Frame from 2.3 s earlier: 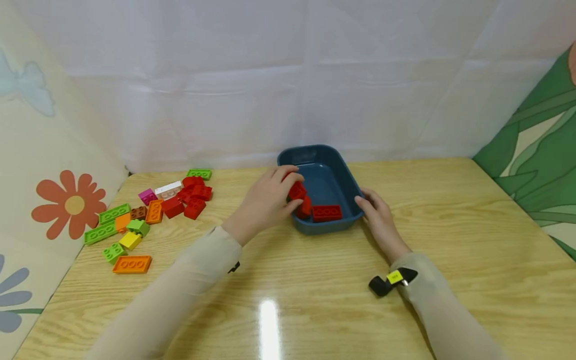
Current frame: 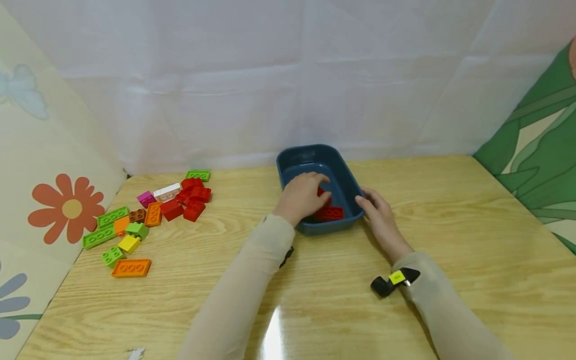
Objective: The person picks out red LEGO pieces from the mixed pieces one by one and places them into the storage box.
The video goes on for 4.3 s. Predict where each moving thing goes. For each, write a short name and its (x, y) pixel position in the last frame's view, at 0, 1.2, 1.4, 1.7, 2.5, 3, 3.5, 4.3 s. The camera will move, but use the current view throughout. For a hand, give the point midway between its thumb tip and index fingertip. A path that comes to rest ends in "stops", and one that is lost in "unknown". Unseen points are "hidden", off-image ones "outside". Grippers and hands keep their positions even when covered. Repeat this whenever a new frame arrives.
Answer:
left hand: (342, 189) (303, 191) (290, 189) (270, 192) (212, 195) (197, 200) (192, 202) (192, 203)

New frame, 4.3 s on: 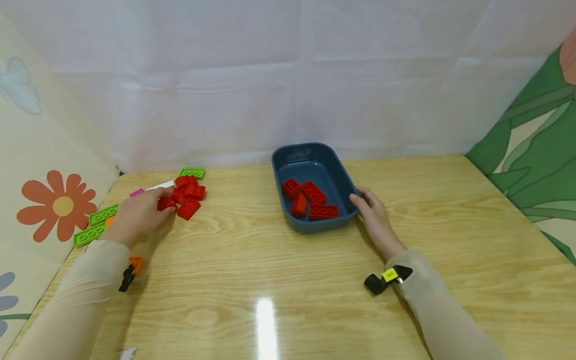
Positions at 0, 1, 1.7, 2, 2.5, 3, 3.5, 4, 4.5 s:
red LEGO brick: (167, 202) (186, 190) (215, 187) (231, 190) (259, 188) (286, 188) (304, 195) (309, 202) (311, 207)
left hand: (186, 201) (203, 191) (233, 185) (249, 187) (277, 186) (302, 186) (321, 195) (328, 205) (332, 210)

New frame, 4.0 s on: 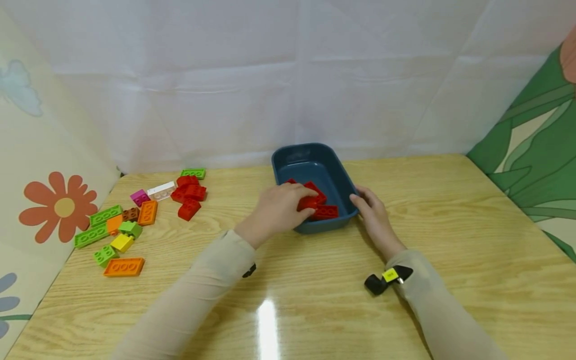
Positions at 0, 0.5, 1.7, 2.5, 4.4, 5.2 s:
red LEGO brick: (309, 202) (311, 207) (305, 216) stops
red LEGO brick: (189, 210) (189, 210) (189, 210) hidden (189, 203) (206, 179)
left hand: (328, 205) (332, 210) (301, 182) (238, 173) (199, 204) (216, 179)

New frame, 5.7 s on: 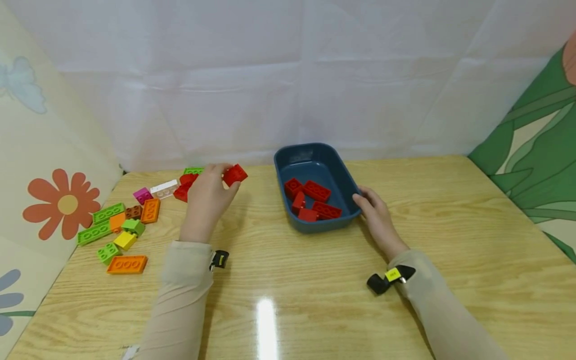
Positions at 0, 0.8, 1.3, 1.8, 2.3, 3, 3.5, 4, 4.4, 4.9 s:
red LEGO brick: (235, 175) (280, 187) (300, 194) (312, 201) stops
left hand: (247, 175) (291, 187) (311, 194) (323, 202) (320, 202) (297, 185) (265, 176) (235, 175) (223, 177) (219, 185)

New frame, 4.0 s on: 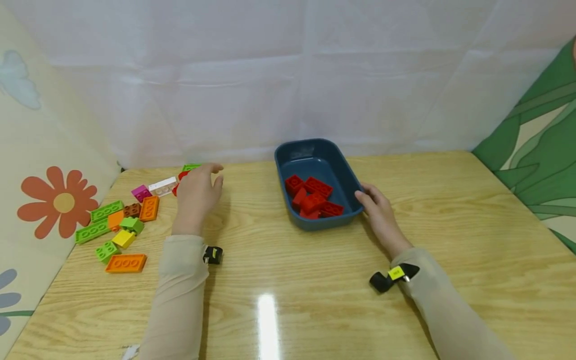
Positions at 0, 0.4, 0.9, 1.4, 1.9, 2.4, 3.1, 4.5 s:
red LEGO brick: (202, 186) (202, 186) (202, 186) (202, 192) (201, 189) (204, 182) (232, 174) hidden
left hand: (235, 172) (223, 174) (219, 183) (217, 188) (217, 189) (221, 180) (250, 172) unknown

